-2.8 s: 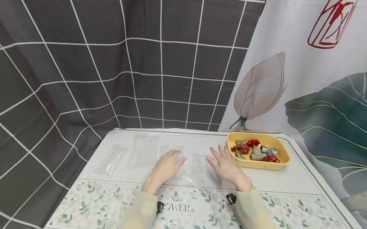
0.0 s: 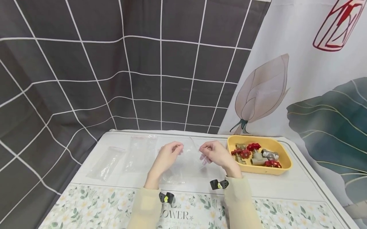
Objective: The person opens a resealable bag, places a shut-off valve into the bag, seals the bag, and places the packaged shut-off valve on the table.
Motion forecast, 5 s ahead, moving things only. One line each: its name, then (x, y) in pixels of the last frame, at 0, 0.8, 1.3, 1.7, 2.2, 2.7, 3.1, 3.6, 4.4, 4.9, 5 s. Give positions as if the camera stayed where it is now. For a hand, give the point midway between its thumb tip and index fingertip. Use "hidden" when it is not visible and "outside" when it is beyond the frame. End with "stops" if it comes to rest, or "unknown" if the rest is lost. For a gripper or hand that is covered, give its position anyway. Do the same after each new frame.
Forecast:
left hand: (185, 146) (191, 154) (189, 157) (185, 156) (183, 159) (183, 159) (188, 145) stops
right hand: (202, 152) (198, 149) (197, 151) (207, 147) (208, 146) (209, 146) (208, 147) (205, 150) (225, 140) (239, 145) (240, 147)

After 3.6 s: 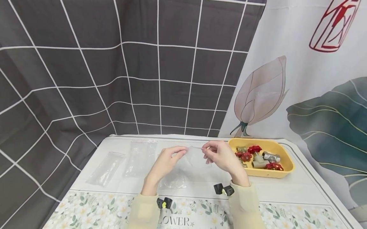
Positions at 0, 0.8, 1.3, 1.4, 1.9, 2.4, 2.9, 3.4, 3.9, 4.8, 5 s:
brass shut-off valve with red handwheel: (239, 159) (239, 159) (239, 159) (239, 159) (239, 159) (238, 159) (237, 159) (237, 159) (241, 150) (233, 141) (227, 142)
right hand: (205, 152) (225, 143) (239, 147) (240, 149) (242, 155) (245, 162) (246, 162) (245, 163) (247, 152) (241, 138) (235, 140)

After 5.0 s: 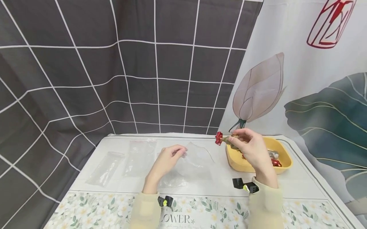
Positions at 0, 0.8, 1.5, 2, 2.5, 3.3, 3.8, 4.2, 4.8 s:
clear resealable plastic bag: (196, 163) (195, 164) (197, 165) (194, 164) (192, 165) (190, 161) (187, 157) (189, 159) (205, 165)
brass shut-off valve with red handwheel: (226, 140) (206, 151) (200, 154) (198, 156) (196, 160) (186, 164) (183, 161) (187, 163) (209, 169)
left hand: (189, 150) (191, 150) (199, 157) (197, 151) (200, 151) (191, 143) (187, 141) (185, 142) (197, 156)
right hand: (233, 137) (210, 149) (202, 151) (201, 147) (199, 152) (201, 149) (204, 165) (209, 159) (223, 159)

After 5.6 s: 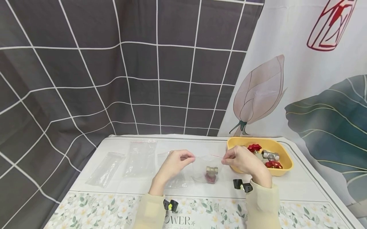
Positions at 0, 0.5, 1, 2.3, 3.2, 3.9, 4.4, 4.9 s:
right hand: (225, 164) (206, 159) (201, 160) (205, 161) (205, 161) (206, 161) stops

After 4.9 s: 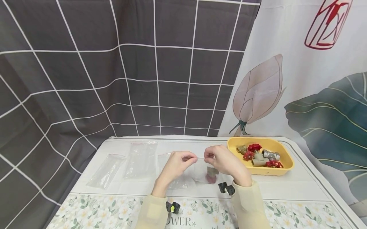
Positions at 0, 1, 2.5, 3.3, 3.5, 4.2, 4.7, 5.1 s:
right hand: (208, 162) (211, 161) (213, 162) (214, 164) (214, 164) (218, 164) stops

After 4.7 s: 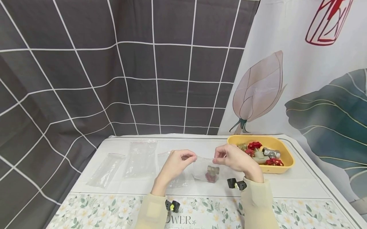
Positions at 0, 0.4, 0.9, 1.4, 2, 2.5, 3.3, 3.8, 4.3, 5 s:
right hand: (218, 163) (220, 163) (220, 162) (222, 163) (222, 163) (223, 163) (225, 163) (226, 161) (225, 158) (215, 174)

